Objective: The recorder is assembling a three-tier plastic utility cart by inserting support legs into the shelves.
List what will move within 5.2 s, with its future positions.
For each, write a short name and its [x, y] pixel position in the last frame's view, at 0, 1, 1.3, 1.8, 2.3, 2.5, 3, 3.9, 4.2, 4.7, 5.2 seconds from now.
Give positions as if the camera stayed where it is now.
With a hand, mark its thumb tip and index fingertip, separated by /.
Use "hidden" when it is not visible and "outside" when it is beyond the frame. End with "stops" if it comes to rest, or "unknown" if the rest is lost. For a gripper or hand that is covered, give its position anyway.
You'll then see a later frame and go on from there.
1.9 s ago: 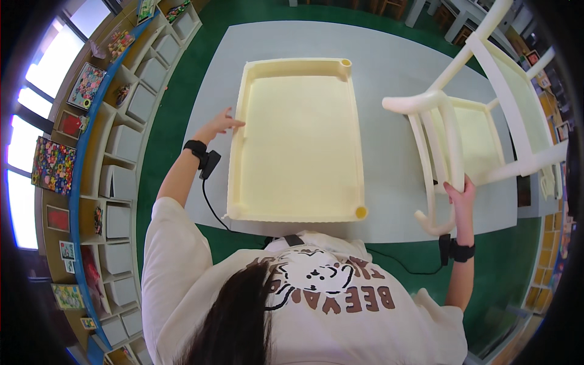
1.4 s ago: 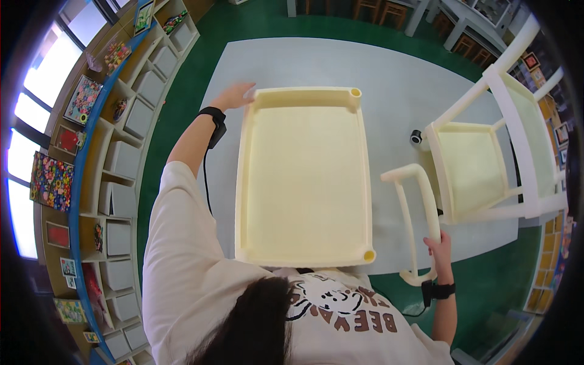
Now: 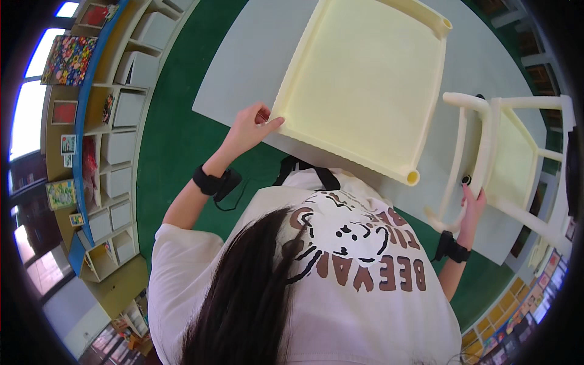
cream plastic shelf tray: [365, 82] [372, 85] [371, 86] [371, 85] [370, 85] [370, 86] [371, 85] [376, 81] [371, 93] [373, 78] [370, 78]
cream U-shaped cart handle: [474, 157] [462, 150] [447, 142] [444, 132] [428, 136] stops
small cream corner cap: [276, 123] [277, 122] [277, 122] [277, 122] [277, 123] [278, 124] [282, 122] [289, 118] [378, 72] [472, 47] [437, 43]
left hand: [281, 117]/[271, 114] [288, 123]/[261, 128] [292, 128]/[264, 130] [292, 128]/[263, 131] [291, 131]/[264, 129] [293, 129]/[270, 126] [298, 130]/[272, 127] [304, 125]/[287, 103] [302, 108]/[288, 57] [292, 100]/[286, 83] [290, 104]/[287, 94]
right hand: [466, 182]/[468, 182] [453, 164]/[455, 168] [442, 152]/[445, 156] [436, 145]/[436, 148] [451, 143]/[456, 142] [468, 141]/[472, 133] [377, 195]/[376, 167] [292, 127]/[289, 114] [385, 84]/[387, 72] [473, 42]/[469, 40] [442, 37]/[440, 37]

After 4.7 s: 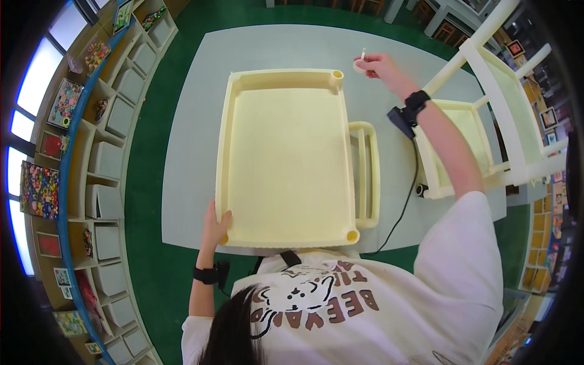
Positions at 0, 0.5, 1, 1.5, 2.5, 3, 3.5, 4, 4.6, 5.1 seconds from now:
cream plastic shelf tray: [287, 157] [286, 155] [285, 156] [285, 155] [286, 154] [286, 157] [282, 158] [280, 161] [285, 163] [294, 167]
cream U-shaped cart handle: [369, 173] [369, 173] [369, 173] [369, 173] [369, 173] [369, 173] [369, 173] [365, 176] [382, 183] [413, 192]
small cream corner cap: [360, 65] [335, 81] [333, 80] [333, 82] [334, 81] [330, 80] [340, 84] [342, 84] [330, 78] [310, 72]
left hand: [229, 210]/[219, 196] [230, 214]/[224, 205] [227, 217]/[219, 208] [228, 217]/[221, 207] [225, 215]/[219, 210] [224, 217]/[219, 214] [213, 198]/[208, 199] [209, 197]/[208, 191] [230, 207]/[228, 205] [259, 210]/[262, 208]
right hand: [358, 60]/[355, 59] [336, 72]/[335, 73] [332, 73]/[332, 76] [332, 73]/[330, 78] [329, 73]/[336, 77] [324, 75]/[335, 82] [367, 126]/[376, 115] [362, 132]/[353, 116] [389, 135]/[391, 124] [444, 134]/[427, 117]

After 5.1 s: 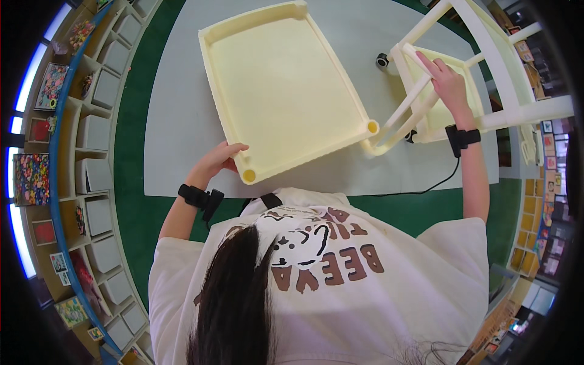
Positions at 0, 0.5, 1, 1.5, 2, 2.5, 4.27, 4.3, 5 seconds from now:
cream plastic shelf tray: [283, 89] [287, 74] [291, 76] [291, 76] [291, 76] [289, 80] [290, 74] [290, 73] [311, 74]
cream U-shaped cart handle: [409, 114] [406, 133] [360, 144] [365, 146] [365, 149] [362, 148] [356, 146] [354, 147] [349, 143]
left hand: [246, 142]/[249, 143] [272, 118]/[275, 132] [265, 151]/[254, 118] [278, 163]/[269, 121] [276, 163]/[267, 120] [286, 162]/[291, 144] [299, 171]/[334, 146] [302, 165]/[334, 134] [383, 104]/[392, 92]
right hand: [437, 70]/[419, 50] [447, 81]/[437, 55] [409, 95]/[395, 86] [408, 93]/[396, 83] [406, 94]/[394, 86] [407, 93]/[394, 85] [379, 91]/[372, 89] [379, 92]/[372, 90] [364, 104]/[364, 93]

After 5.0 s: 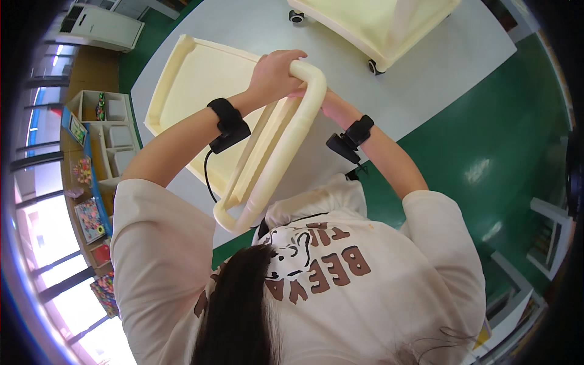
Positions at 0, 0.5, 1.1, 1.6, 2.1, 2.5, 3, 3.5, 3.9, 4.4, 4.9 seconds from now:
cream plastic shelf tray: [217, 109] [215, 100] [219, 96] [219, 126] [224, 111] [220, 110] [206, 121] [204, 116] [205, 118] [196, 118] [188, 120]
cream U-shaped cart handle: [281, 151] [276, 156] [275, 160] [285, 154] [303, 135] [307, 129] [291, 131] [223, 146] [229, 131] [210, 128] [205, 134]
left hand: [301, 75]/[303, 53] [294, 93]/[310, 78] [292, 102]/[303, 86] [233, 109]/[236, 78] [228, 199]/[196, 185] [241, 184]/[244, 163] [232, 169]/[240, 156] [215, 152]/[227, 134] [206, 141]/[224, 125] [177, 144]/[201, 116] [181, 145]/[216, 119]
right hand: [286, 89]/[286, 75] [286, 101]/[286, 97] [290, 102]/[291, 101] [283, 90]/[280, 86] [297, 69]/[297, 64] [304, 60]/[301, 58] [361, 51]/[365, 49] [231, 168]/[218, 145] [220, 146]/[234, 135] [201, 136]/[215, 126] [201, 151]/[211, 137]

